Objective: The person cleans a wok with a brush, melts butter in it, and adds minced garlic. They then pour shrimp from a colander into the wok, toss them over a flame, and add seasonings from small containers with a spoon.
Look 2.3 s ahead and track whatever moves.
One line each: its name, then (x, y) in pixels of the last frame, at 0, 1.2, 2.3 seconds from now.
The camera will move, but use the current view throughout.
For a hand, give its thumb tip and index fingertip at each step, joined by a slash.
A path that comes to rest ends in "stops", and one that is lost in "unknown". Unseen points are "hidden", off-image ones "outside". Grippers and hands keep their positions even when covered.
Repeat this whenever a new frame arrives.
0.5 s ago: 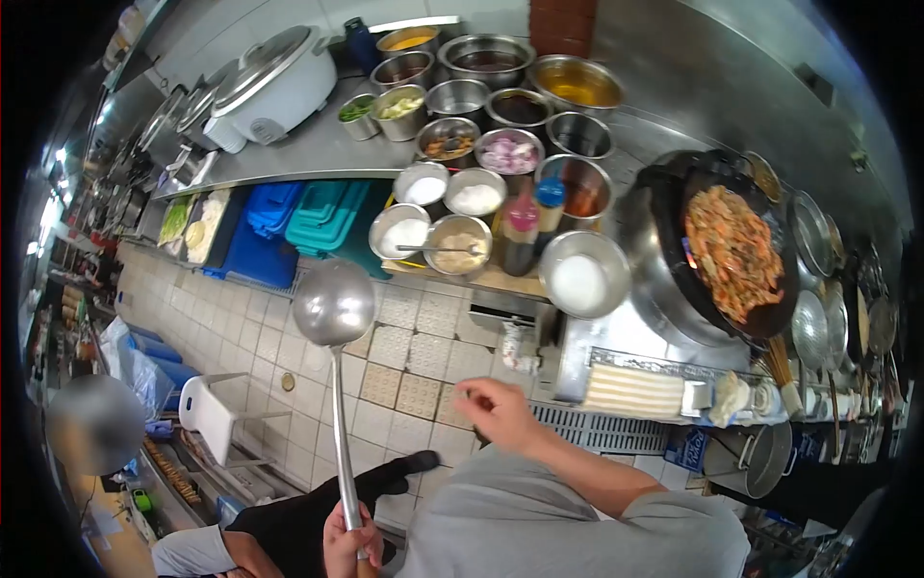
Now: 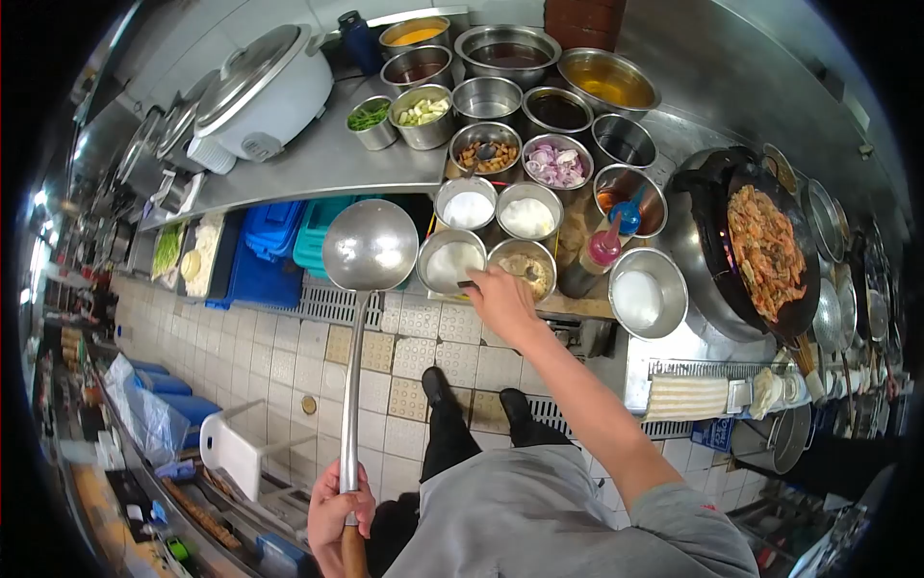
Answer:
long steel ladle with wooden handle: (355, 358) (324, 278) (332, 268)
small metal seasoning spoon: (491, 282) (465, 207) (461, 200)
left hand: (358, 499)/(362, 479) (277, 361)/(285, 350) (287, 345)/(293, 337)
right hand: (475, 284)/(475, 263) (487, 217)/(485, 216) (495, 215)/(494, 211)

